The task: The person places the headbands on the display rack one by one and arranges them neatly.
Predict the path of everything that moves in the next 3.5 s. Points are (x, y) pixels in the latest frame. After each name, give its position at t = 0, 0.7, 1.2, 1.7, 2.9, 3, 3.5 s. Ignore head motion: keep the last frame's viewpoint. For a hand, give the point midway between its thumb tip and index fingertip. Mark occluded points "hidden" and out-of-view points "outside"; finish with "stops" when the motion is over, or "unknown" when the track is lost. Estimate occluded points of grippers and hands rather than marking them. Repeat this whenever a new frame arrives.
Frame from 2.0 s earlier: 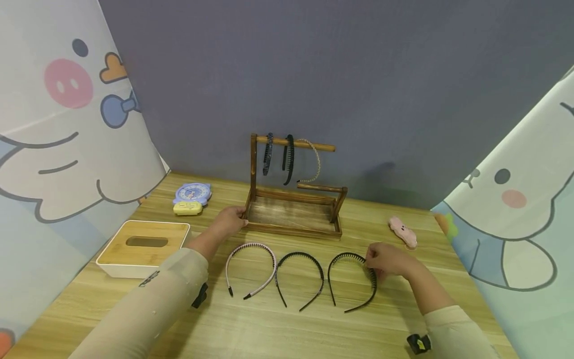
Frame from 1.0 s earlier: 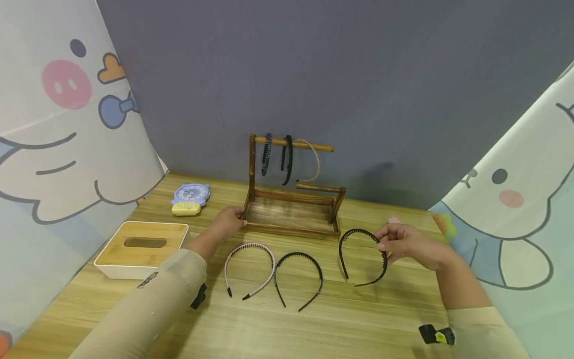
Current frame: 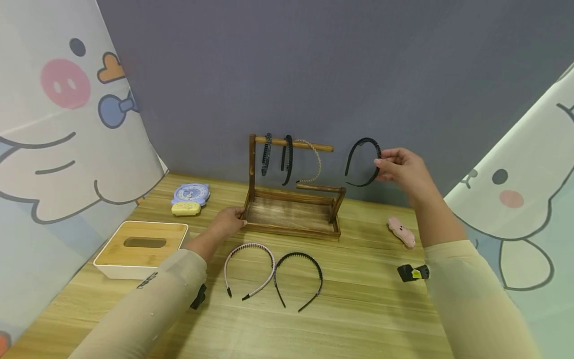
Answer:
black toothed headband: (363, 162) (331, 155) (321, 161) (321, 161) (314, 159) stops
right hand: (381, 156) (341, 148) (329, 155) (331, 152) (318, 157) (318, 157) (308, 156)

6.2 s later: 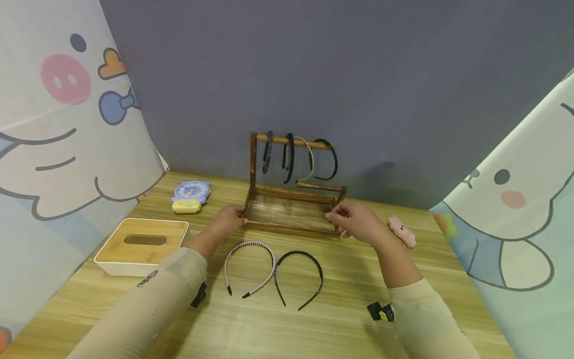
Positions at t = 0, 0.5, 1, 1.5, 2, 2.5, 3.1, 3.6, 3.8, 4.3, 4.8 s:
dark blue patterned headband: (299, 278) (299, 278) (299, 279) (307, 281) (306, 271) (308, 238) (307, 203) (304, 197) (307, 198) (318, 200) (330, 202)
right hand: (329, 220) (319, 254) (315, 272) (318, 262) (321, 254) (325, 234) (320, 207) (314, 201) (315, 203) (324, 206) (337, 206)

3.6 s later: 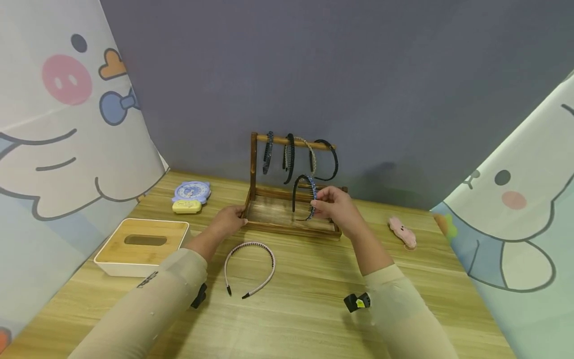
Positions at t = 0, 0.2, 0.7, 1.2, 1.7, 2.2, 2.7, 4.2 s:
dark blue patterned headband: (304, 197) (307, 199) (317, 201) (331, 202) (332, 201) (334, 195) stops
right hand: (314, 202) (315, 203) (325, 206) (338, 207) (342, 204) (351, 198) (327, 203) (271, 265)

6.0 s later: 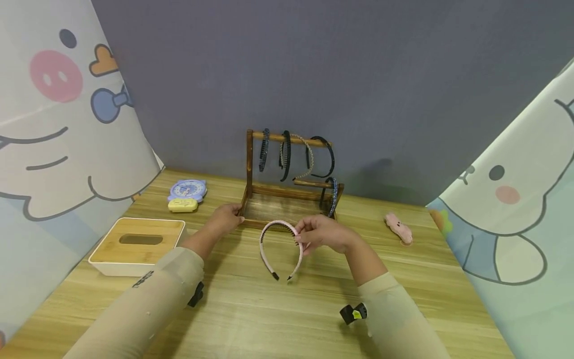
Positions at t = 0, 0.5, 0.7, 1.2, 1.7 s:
pink headband: (282, 249) (295, 207) (297, 201) (303, 195) (315, 197)
right hand: (294, 242) (302, 213) (304, 208) (307, 204) (314, 205)

